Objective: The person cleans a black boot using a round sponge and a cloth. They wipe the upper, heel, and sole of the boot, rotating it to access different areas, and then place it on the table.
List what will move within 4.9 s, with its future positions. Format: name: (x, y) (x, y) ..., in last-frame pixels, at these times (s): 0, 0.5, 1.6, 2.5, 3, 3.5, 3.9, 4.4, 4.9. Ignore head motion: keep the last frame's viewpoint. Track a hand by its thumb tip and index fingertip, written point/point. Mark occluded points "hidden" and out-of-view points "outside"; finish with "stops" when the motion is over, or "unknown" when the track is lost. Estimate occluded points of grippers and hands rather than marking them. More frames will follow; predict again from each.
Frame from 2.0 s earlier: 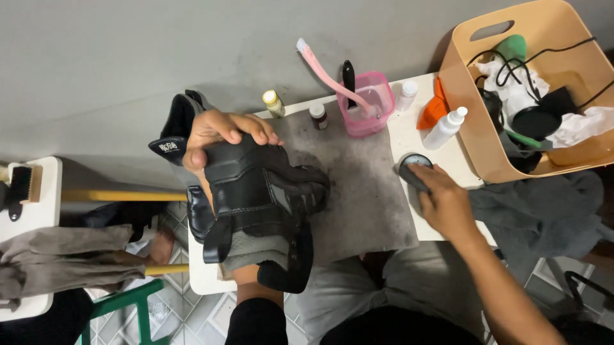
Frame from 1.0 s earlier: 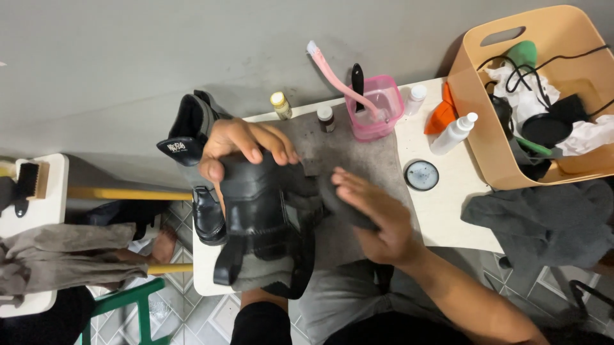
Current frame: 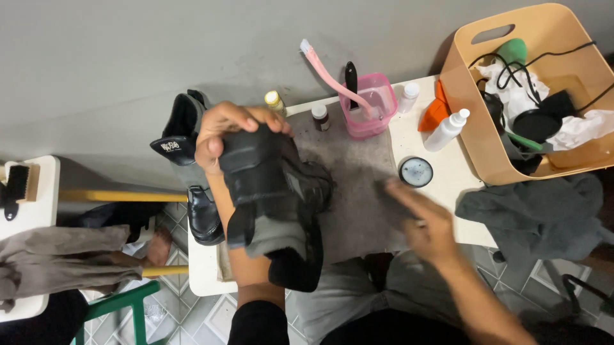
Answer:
black boot with grey collar: (273, 201) (284, 160) (301, 132) (301, 123) (304, 126) (300, 126) (298, 122) (295, 133) (294, 144)
round black sponge: (394, 203) (418, 188) (378, 203) (379, 173) (341, 178) (342, 210) (317, 202) (372, 178) (351, 173)
left hand: (214, 145)/(253, 128) (224, 101)/(250, 86) (237, 82)/(243, 76) (232, 79)/(237, 77) (237, 77)/(240, 74) (233, 77)/(237, 75) (228, 78)/(233, 75) (230, 81)/(238, 76) (231, 92)/(244, 80)
right hand: (408, 213)/(389, 187) (431, 202)/(414, 179) (383, 254)/(361, 210) (383, 188)/(373, 158) (356, 208)/(335, 175) (353, 230)/(336, 207) (330, 215)/(304, 209) (373, 180)/(376, 177) (359, 192)/(358, 174)

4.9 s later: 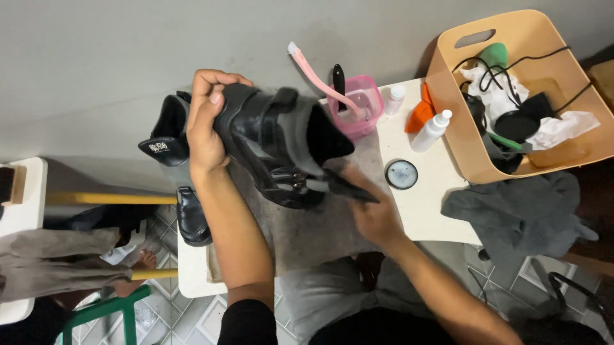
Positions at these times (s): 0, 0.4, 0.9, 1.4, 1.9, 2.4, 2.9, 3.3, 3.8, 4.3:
black boot with grey collar: (280, 144) (268, 225) (280, 242) (287, 256) (276, 283) (268, 284) (275, 284) (284, 283) (284, 285) (290, 287)
round black sponge: (338, 172) (336, 191) (391, 194) (392, 197) stops
left hand: (217, 92)/(230, 81) (187, 224)/(200, 187) (210, 267)/(206, 228) (216, 287)/(211, 248) outside/(205, 332) outside outside/(202, 343) outside/(211, 342) outside/(212, 340) outside/(213, 342)
right hand: (346, 192)/(345, 173) (338, 200)/(335, 183) (393, 197)/(389, 177) (394, 199)/(388, 178) (395, 197)/(393, 179) stops

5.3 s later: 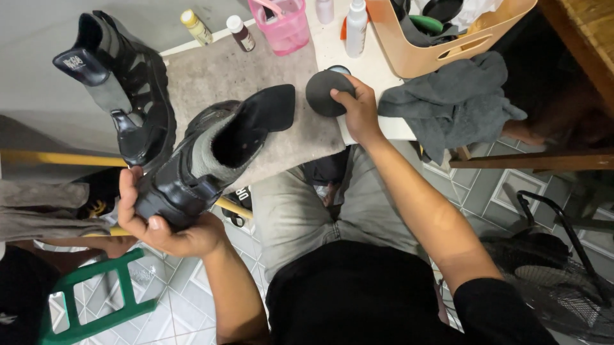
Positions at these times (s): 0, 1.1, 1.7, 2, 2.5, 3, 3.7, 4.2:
black boot with grey collar: (203, 161) (250, 106) (265, 132) (268, 131) (271, 133) (273, 133) (279, 136) (274, 136)
round black sponge: (329, 93) (343, 92) (365, 100) (364, 98) (279, 109) (275, 156) (274, 52) (273, 100)
left hand: (150, 221)/(123, 188) (193, 151)/(194, 130) (233, 188)/(206, 162) (241, 185)/(217, 163) (252, 184)/(226, 164) (256, 190)/(224, 167) (258, 191)/(223, 168) (254, 187)/(224, 164)
right hand: (332, 90)/(329, 75) (345, 97)/(343, 81) (373, 101)/(377, 85) (373, 98)/(376, 83) (280, 126)/(259, 128) (276, 166)/(255, 167) (287, 61)/(254, 57) (264, 121)/(256, 125)

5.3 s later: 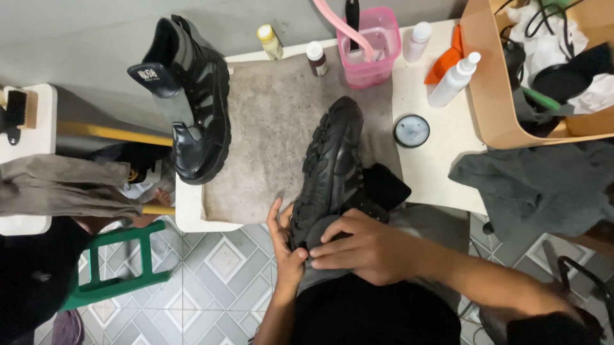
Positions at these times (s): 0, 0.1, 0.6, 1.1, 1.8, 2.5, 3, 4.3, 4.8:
round black sponge: (329, 240) (338, 204) (338, 207) (335, 223) (367, 146) (365, 152) (381, 107) (370, 150) (366, 225)
left hand: (302, 252)/(278, 199) (305, 260)/(275, 198) (279, 260)/(278, 196) (277, 258)/(277, 194) (288, 250)/(276, 195) (296, 247)/(278, 193) (302, 242)/(280, 192) stops
right hand: (335, 259)/(313, 265) (341, 219)/(321, 220) (342, 221)/(321, 215) (336, 245)/(314, 240) (369, 160)/(347, 146) (368, 166)/(345, 150) (378, 120)/(369, 94) (367, 168)/(357, 144) (371, 251)/(355, 230)

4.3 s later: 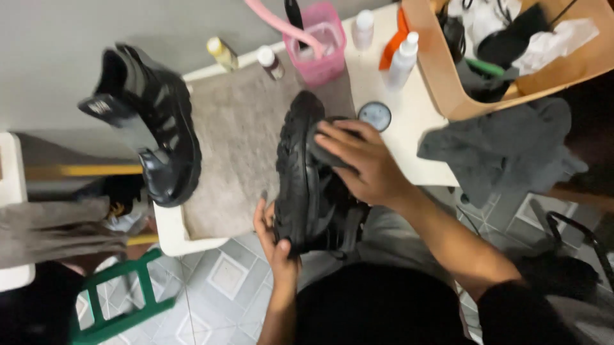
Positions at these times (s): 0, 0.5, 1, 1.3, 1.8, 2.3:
black boot with grey collar: (312, 180) (312, 178) (313, 177) (314, 177) (296, 178) (265, 158)
round black sponge: (332, 142) (340, 215) (359, 177) (343, 243) (398, 115) (396, 117)
left hand: (284, 244)/(261, 200) (287, 244)/(264, 201) (284, 242)/(262, 200) (283, 243)/(263, 197) (262, 238)/(238, 189) (244, 202)/(211, 168)
right hand: (332, 160)/(318, 139) (350, 239)/(329, 222) (356, 193)/(348, 169) (346, 266)/(327, 251) (396, 141)/(379, 113) (389, 136)/(374, 122)

